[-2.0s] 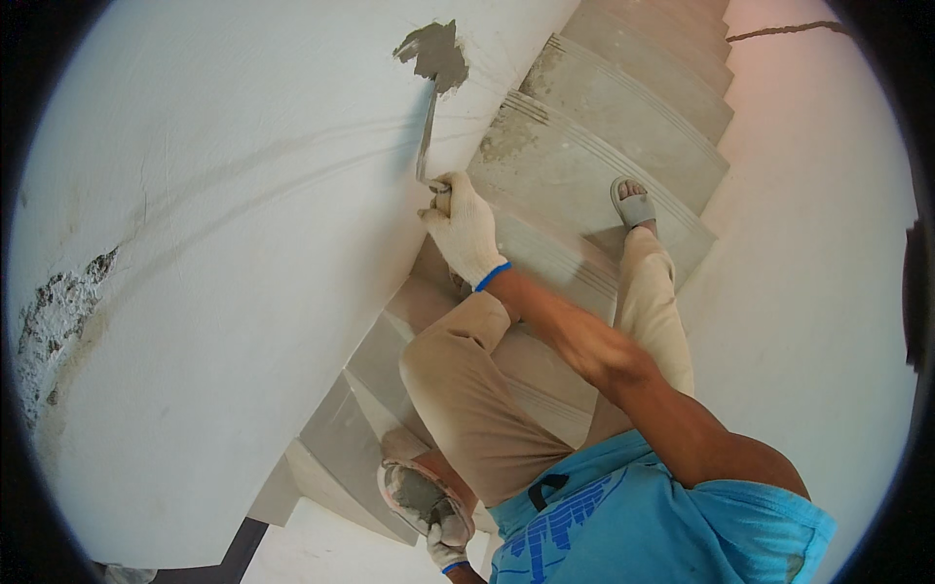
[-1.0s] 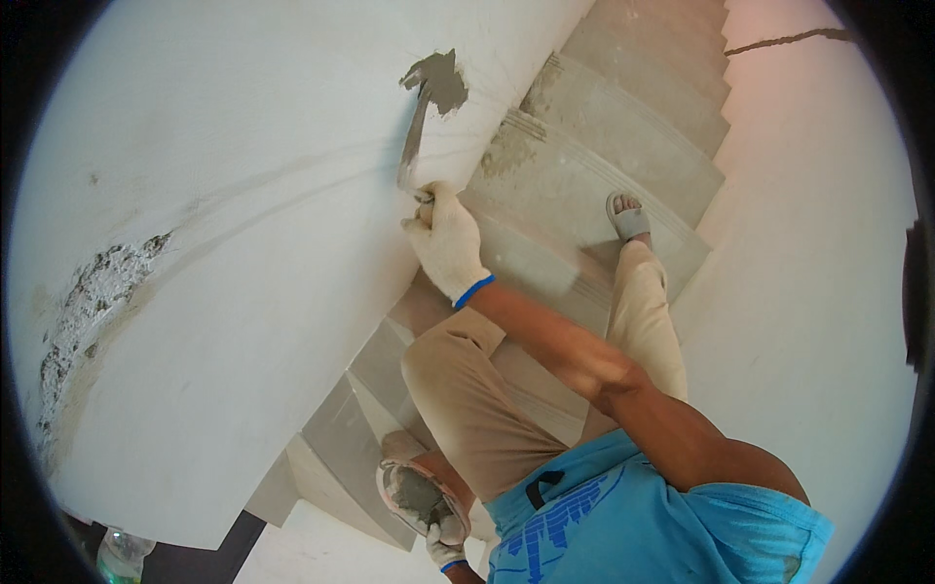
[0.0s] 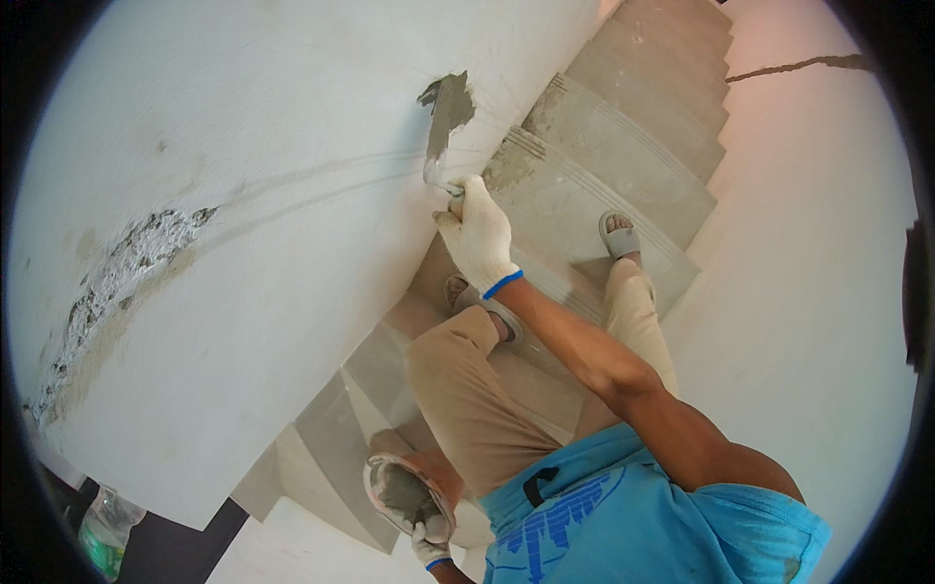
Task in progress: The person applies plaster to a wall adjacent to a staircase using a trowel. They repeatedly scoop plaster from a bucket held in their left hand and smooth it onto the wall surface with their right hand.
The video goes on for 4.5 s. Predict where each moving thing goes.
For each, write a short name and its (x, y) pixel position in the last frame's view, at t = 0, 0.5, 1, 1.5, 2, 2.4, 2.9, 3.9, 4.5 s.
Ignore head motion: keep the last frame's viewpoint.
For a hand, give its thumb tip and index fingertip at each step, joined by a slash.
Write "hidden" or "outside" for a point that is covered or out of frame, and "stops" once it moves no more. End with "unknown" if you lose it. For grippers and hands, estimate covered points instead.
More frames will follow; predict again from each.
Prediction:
metal trowel with wooden handle: (435, 158) (457, 272) (568, 221) (682, 205) (722, 209) (725, 203) (717, 177) (438, 456) (373, 496)
pink plaster bucket: (412, 492) (415, 485) (422, 470) (423, 466) (460, 419) (449, 454) (398, 498) (359, 501) (367, 485)
left hand: (419, 525)/(414, 510) (422, 517)/(415, 504) (432, 502)/(419, 492) (435, 497)/(423, 486) (464, 454)/(462, 450) (456, 493)/(451, 484) (422, 529)/(415, 525) (361, 525)/(364, 520) (374, 510)/(374, 505)
right hand: (439, 220)/(451, 194) (508, 297)/(495, 277) (626, 258)/(613, 227) (717, 241)/(713, 218) (757, 242)/(753, 220) (757, 233)/(749, 213) (757, 199)/(751, 180) (477, 478)/(467, 462) (408, 512)/(380, 486)

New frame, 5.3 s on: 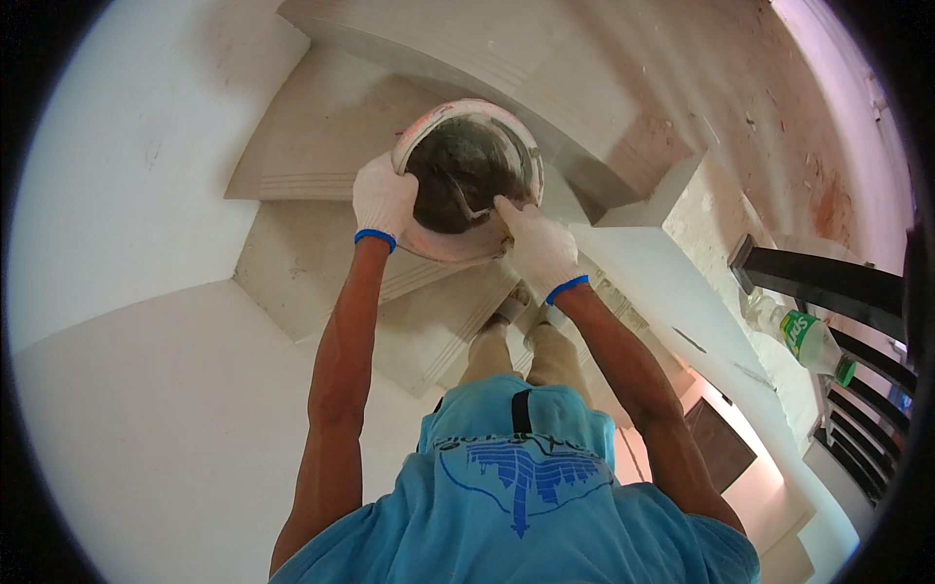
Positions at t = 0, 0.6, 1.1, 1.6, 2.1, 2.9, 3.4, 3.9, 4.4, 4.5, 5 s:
metal trowel with wooden handle: (465, 201) (462, 207) (464, 209) (486, 213) (493, 201) (479, 214) (476, 211) (512, 245) (557, 307) (570, 317) (637, 359)
pink plaster bucket: (465, 180) (466, 179) (472, 179) (478, 182) (482, 187) (480, 188) (484, 186) (475, 182) (465, 172) (462, 172) (451, 164)
left hand: (406, 174)/(404, 162) (408, 172)/(408, 157) (413, 168)/(412, 154) (424, 166)/(424, 150) (436, 167)/(430, 153) (439, 168)/(435, 152) (450, 162)/(434, 155) (446, 145)/(423, 150) (427, 136)/(410, 139) (425, 135)/(408, 140) (418, 127)/(402, 130)
right hand: (516, 239)/(506, 203) (511, 238)/(498, 202) (506, 235)/(498, 212) (533, 229)/(529, 223) (543, 213)/(538, 210) (520, 201)/(514, 197) (519, 234)/(508, 213) (543, 305)/(534, 276) (559, 365)/(561, 336) (566, 371)/(570, 347) (605, 393)/(607, 379)

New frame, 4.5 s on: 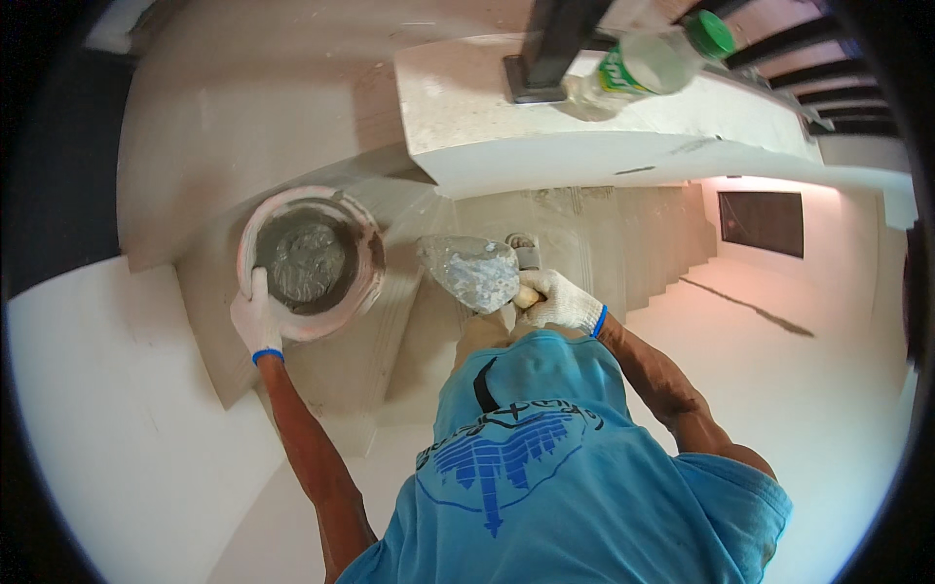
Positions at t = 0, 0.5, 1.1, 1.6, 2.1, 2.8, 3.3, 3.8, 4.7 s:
metal trowel with wooden handle: (481, 274) (577, 246) (636, 202) (617, 179) (612, 172) (610, 161) (619, 148) (618, 169) (619, 144)
pink plaster bucket: (310, 261) (303, 262) (292, 264) (290, 263) (286, 267) (284, 268) (282, 265) stops
left hand: (259, 271)/(261, 279) (254, 269)/(255, 276) (250, 268)/(248, 279) (250, 268)/(245, 279) (248, 270)/(243, 284) stops
right hand: (522, 317)/(506, 296) (578, 300)/(570, 286) (604, 233)/(607, 227) (586, 204)/(593, 204) (580, 194)/(587, 196) (577, 181)/(590, 187) (571, 172)/(591, 181) (580, 192)/(595, 198) (572, 171)/(593, 177)

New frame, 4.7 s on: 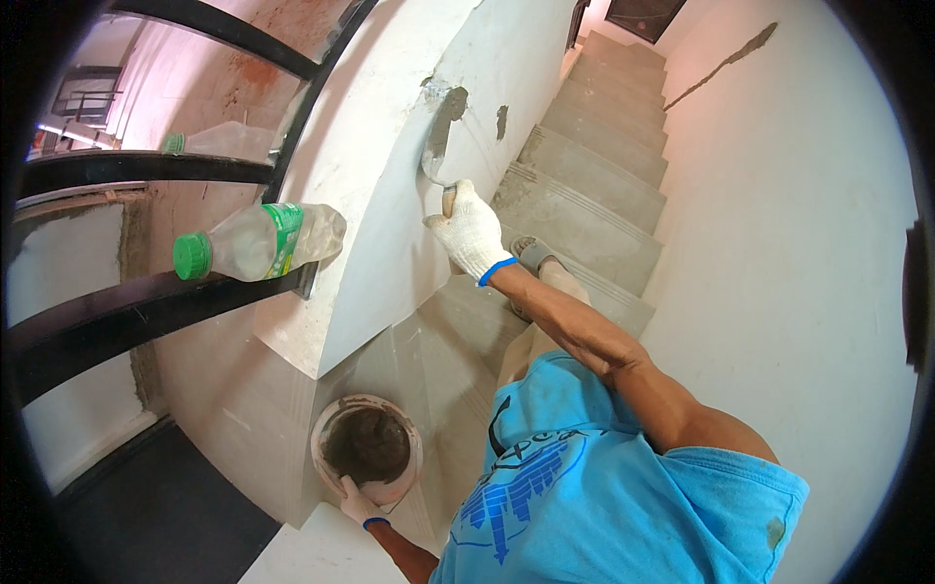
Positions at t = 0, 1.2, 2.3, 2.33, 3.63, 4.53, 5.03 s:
metal trowel with wooden handle: (437, 149) (450, 168) (447, 160) stops
right hand: (433, 219)/(455, 196) (453, 233)/(460, 217) (442, 223)/(465, 207) (443, 224)/(466, 208) (447, 214)/(466, 197) (439, 211)/(458, 200) (447, 213)/(465, 199)

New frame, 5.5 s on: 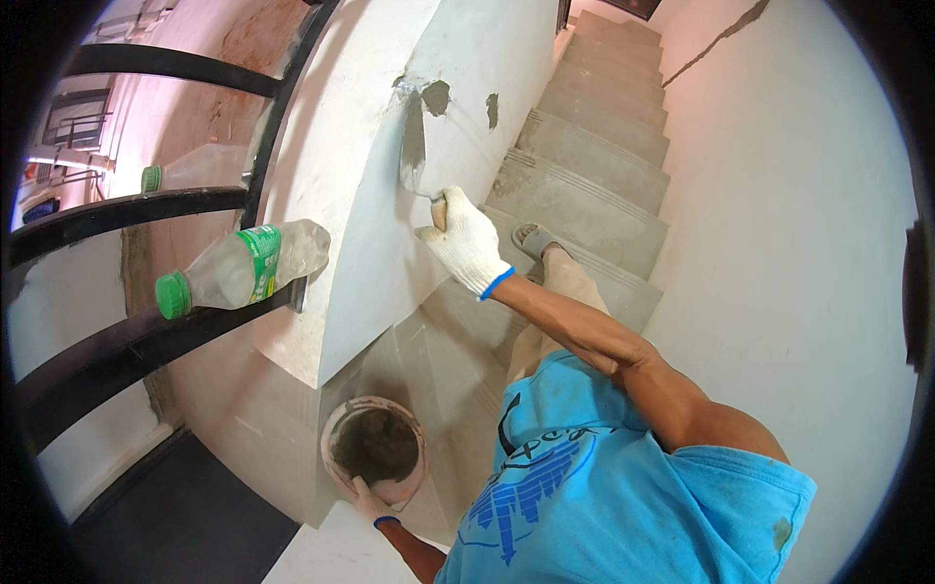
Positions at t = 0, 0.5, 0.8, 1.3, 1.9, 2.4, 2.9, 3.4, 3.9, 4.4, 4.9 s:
metal trowel with wooden handle: (413, 158) (410, 153) (430, 143) (472, 259) (418, 422) (400, 425) (401, 428) (400, 424) (399, 424) (408, 429) (417, 416)
pink plaster bucket: (373, 450) (373, 448) (372, 447) (380, 445) (386, 432) (386, 430) (384, 429) (386, 425) (385, 424) stops
left hand: (357, 475)/(355, 477) (355, 475)/(354, 475) (351, 473)/(358, 476) (358, 475)/(361, 475) (362, 461)/(366, 462) (366, 454)/(370, 458) (365, 452)/(370, 457) (365, 447)/(370, 454) (362, 440)/(367, 449) (360, 439)/(365, 448) (352, 449)/(364, 453)
right hand: (422, 229)/(444, 200) (418, 228)/(439, 204) (428, 215)/(448, 191) (527, 281)/(507, 259) (448, 382)/(440, 376) (401, 401)/(401, 399) (405, 404)/(404, 401) (395, 403)/(398, 399) (389, 410)/(390, 405) (413, 405)/(412, 403) (442, 404)/(444, 401)

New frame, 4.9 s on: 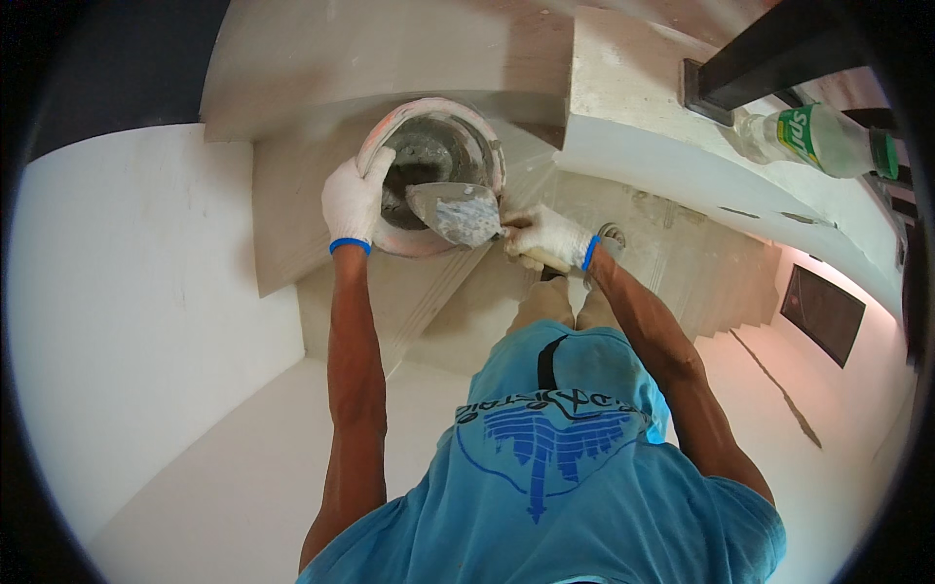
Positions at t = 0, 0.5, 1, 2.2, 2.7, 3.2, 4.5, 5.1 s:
metal trowel with wooden handle: (467, 216) (587, 260) (746, 278) (754, 215) (756, 205) (758, 188) (764, 197) (766, 187)
pink plaster bucket: (431, 175) (421, 176) (410, 178) (403, 175) stops
left hand: (390, 151)/(376, 165) (374, 150)/(363, 154) (366, 147)/(348, 157) stops
right hand: (507, 245)/(497, 240) (598, 306)/(592, 290) (697, 308)/(710, 284) (714, 226)/(722, 224) (716, 215)/(728, 222) (713, 187)/(730, 203) (721, 207)/(738, 216) (712, 192)/(736, 208)

